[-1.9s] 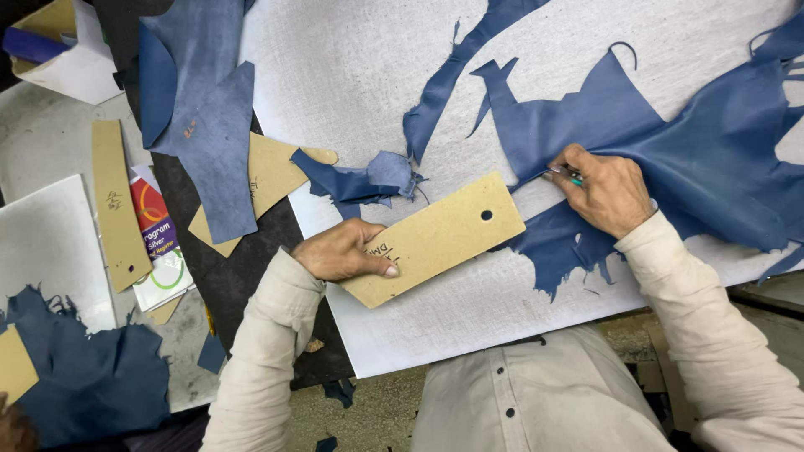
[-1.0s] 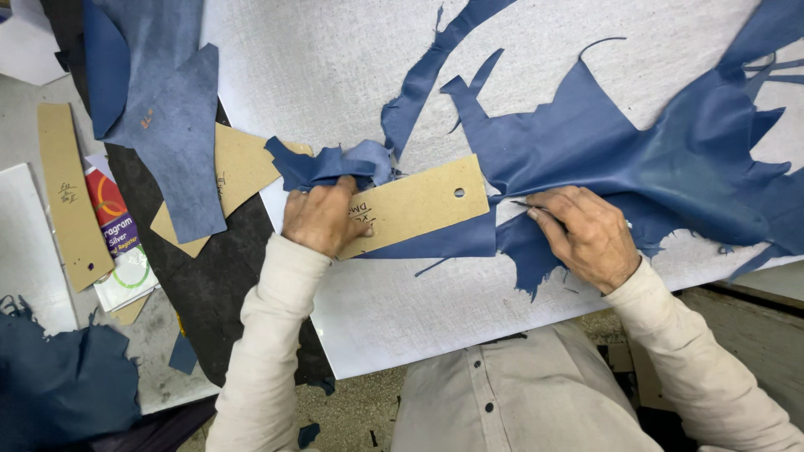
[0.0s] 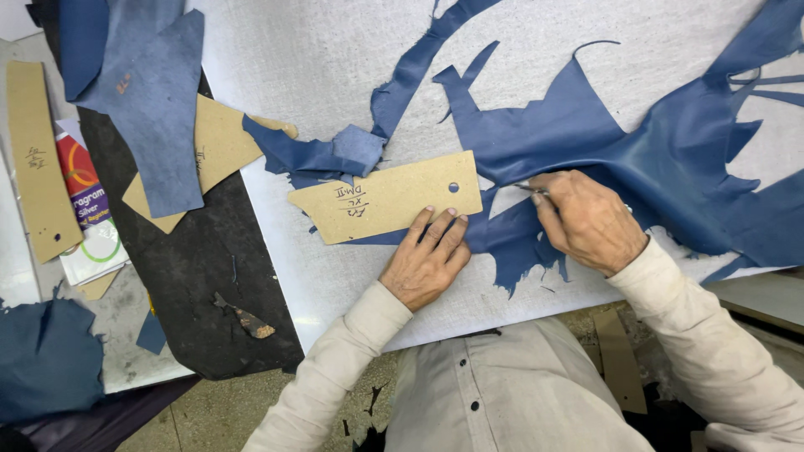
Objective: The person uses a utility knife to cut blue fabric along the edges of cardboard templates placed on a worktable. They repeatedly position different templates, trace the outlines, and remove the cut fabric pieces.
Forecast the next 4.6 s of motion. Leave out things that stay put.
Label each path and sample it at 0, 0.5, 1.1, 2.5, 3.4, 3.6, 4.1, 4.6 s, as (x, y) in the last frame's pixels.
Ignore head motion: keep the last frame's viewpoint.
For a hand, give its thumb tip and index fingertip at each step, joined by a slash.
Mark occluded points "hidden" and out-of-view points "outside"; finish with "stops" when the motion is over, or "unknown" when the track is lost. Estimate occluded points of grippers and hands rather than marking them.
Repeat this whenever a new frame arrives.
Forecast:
long cardboard template with round hole: (389, 198) (392, 199) (390, 200) (431, 231) (249, 282) (110, 201) (166, 151) (183, 140)
cut blue leather panel: (387, 237) (387, 237) (387, 237) (365, 217) (111, 324) outside (165, 153) (216, 120)
large ragged blue leather sheet: (628, 157) (628, 157) (632, 159) (538, 185) (538, 185) (538, 185) (538, 185) (549, 174)
teal utility knife: (543, 192) (576, 207) (612, 207) hidden (422, 330) (418, 331) (408, 310) hidden
left hand: (461, 255)/(458, 248) (471, 259)/(473, 250) (441, 260)/(449, 233) (331, 226)/(316, 229) (176, 328)/(172, 295) (119, 276)/(94, 255) (204, 195)/(200, 178) (239, 138)/(228, 99)
right hand: (537, 200)/(538, 178) (512, 206)/(506, 192) (544, 213)/(527, 191) (470, 274)/(484, 226) (390, 322)/(401, 278) (394, 324)/(400, 293) (383, 298)/(384, 269) (417, 180)/(411, 166)

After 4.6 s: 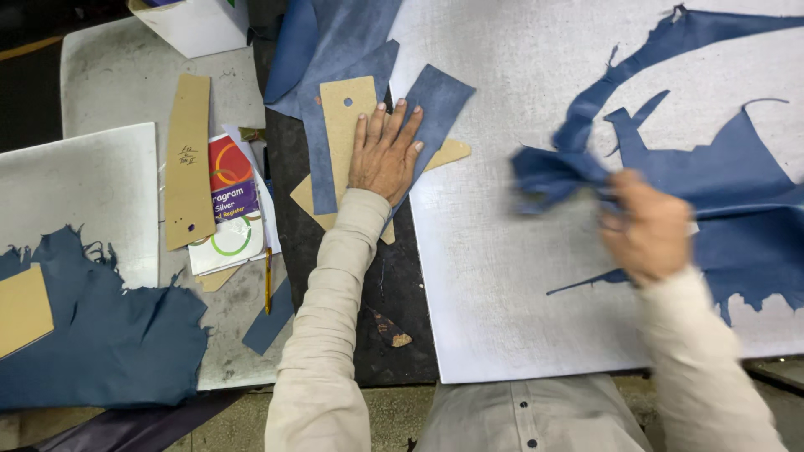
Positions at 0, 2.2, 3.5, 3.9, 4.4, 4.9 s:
cut blue leather panel: (425, 123) (414, 145) stops
large ragged blue leather sheet: (735, 213) outside (623, 280) (619, 272) (638, 292) (650, 274)
long blue leather scrap strip: (588, 107) hidden (639, 59) stops
teal utility knife: hidden outside (768, 262) (750, 255) (763, 253) outside
left hand: (419, 145)/(417, 111) (631, 97)/(679, 73) (575, 116)/(568, 106) (627, 223)/(581, 165) (672, 303)/(651, 223) (671, 308)/(658, 225)
right hand: (601, 201)/(601, 186) outside (735, 267)/(761, 244) (718, 260)/(734, 247) (737, 252)/(753, 253) (780, 245)/(799, 228)

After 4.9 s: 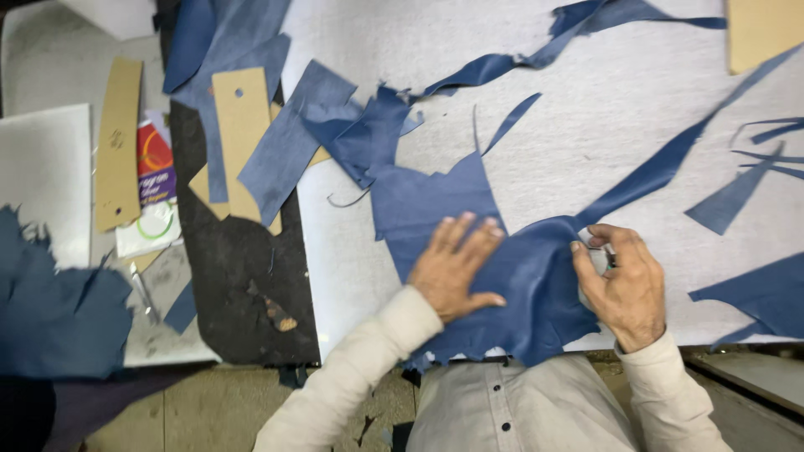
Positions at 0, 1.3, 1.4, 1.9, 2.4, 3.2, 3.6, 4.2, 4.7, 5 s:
large ragged blue leather sheet: (502, 270) (482, 297) stops
teal utility knife: (608, 256) hidden hidden hidden (538, 343) (501, 269) stops
kite-shaped cardboard template: hidden hidden outside (619, 82) (494, 254) (446, 242) (444, 241) stops
left hand: (502, 303)/(492, 226) (488, 267)/(435, 204) (487, 265)/(435, 202) (476, 298)/(432, 246) (478, 350)/(449, 303) (450, 328)/(423, 301) (451, 323)/(424, 297) (449, 321)/(424, 299) (453, 322)/(428, 301) (450, 324)/(421, 299)

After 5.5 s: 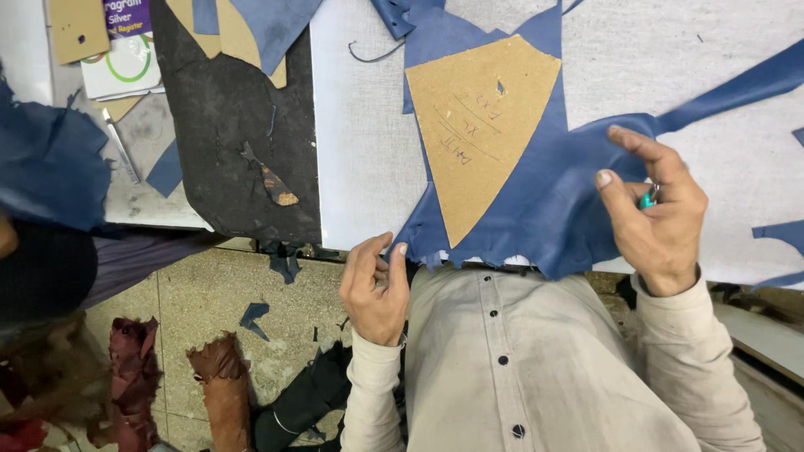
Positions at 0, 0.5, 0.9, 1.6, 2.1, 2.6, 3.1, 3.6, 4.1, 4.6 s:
large ragged blue leather sheet: (528, 195) (538, 186) (544, 193) (516, 241) (564, 189) (572, 168) (553, 177) (572, 159) (571, 156) (560, 164)
teal utility knife: (648, 198) (590, 295) (628, 251) (647, 255) (703, 124) (731, 102) (737, 104) outside outside (593, 2)
left hand: (400, 247)/(384, 231) (409, 258)/(402, 235) (395, 254)/(396, 243) (395, 208)/(331, 115) (428, 38)/(429, 8) outside outside (446, 10)/outside (448, 6)/(439, 6) (437, 4)/(426, 3)
right hand: (609, 173)/(624, 142) (553, 286)/(545, 278) (600, 247)/(632, 216) (619, 241)/(656, 208) (667, 126)/(676, 121) (705, 110)/(716, 84) (718, 111)/(742, 93) outside (593, 4)/outside (567, 22)/outside

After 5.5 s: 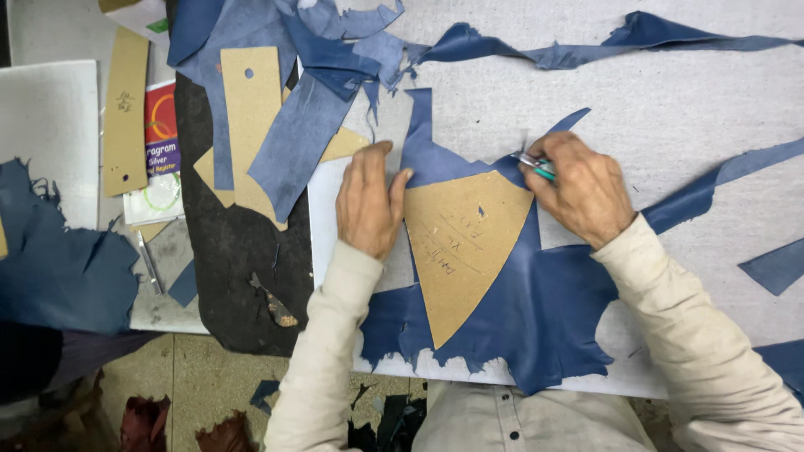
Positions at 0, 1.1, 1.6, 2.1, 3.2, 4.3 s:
large ragged blue leather sheet: (509, 295) (501, 302) (504, 311) stops
teal utility knife: (540, 169) (633, 290) (582, 283) (531, 282) (535, 279) (537, 284)
left hand: (407, 175)/(390, 154) (432, 322)/(409, 301) (458, 331)/(441, 298) (454, 330)/(439, 297) (457, 329)/(436, 300) (448, 334)/(421, 298)
right hand: (530, 169)/(543, 156) (612, 285)/(630, 277) (568, 273)/(575, 248) (507, 289)/(519, 244) (513, 287)/(523, 234) (511, 291)/(524, 238)

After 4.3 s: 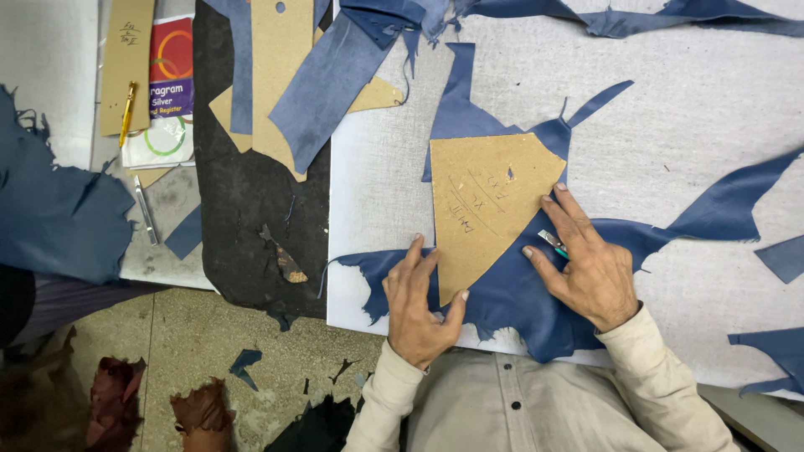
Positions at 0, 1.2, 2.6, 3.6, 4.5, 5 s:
teal utility knife: (557, 246) (556, 242) (633, 204) (551, 127) (556, 134) (621, 208)
kite-shaped cardboard template: (487, 201) (489, 195) (507, 180) stops
left hand: (461, 292)/(437, 254) (468, 286)/(451, 248) (510, 227)/(491, 169) (503, 222)/(479, 161) (506, 225)/(516, 147) (501, 225)/(512, 142)
right hand: (528, 252)/(548, 199) (532, 252)/(547, 203) (623, 203)/(631, 199) (477, 144)/(467, 122) (567, 155)/(561, 136) (615, 211)/(622, 196)

